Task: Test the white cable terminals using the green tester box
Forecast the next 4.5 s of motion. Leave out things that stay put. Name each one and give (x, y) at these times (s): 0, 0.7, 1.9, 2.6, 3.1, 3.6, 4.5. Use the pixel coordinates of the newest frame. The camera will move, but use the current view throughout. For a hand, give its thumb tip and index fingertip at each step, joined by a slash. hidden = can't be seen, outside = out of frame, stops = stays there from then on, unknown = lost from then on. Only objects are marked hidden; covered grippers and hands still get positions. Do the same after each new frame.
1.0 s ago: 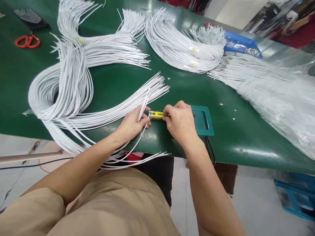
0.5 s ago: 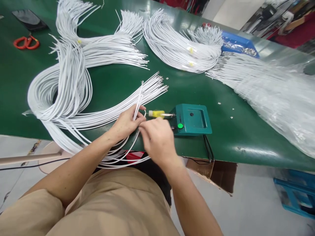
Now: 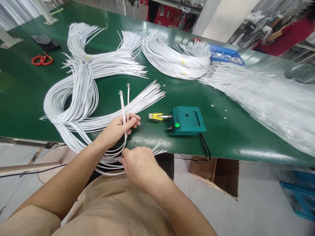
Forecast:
small bunch of white cables: (124, 119) (112, 125) (109, 122) (104, 125) (109, 125) (117, 122) (140, 114)
white cable: (128, 108) (125, 138) (120, 142) (116, 145) (122, 144) (128, 139) (143, 132)
left hand: (138, 118)/(140, 120) (132, 127)/(136, 119) (129, 128)/(128, 125) (125, 131)/(126, 132) (129, 129)/(127, 131) (135, 127)/(132, 123) (151, 118)/(149, 111)
right hand: (125, 154)/(127, 157) (128, 118)/(133, 124) (128, 121)/(131, 131) (125, 119)/(123, 124) (129, 123)/(129, 124) (137, 123)/(135, 127) (167, 116)/(163, 118)

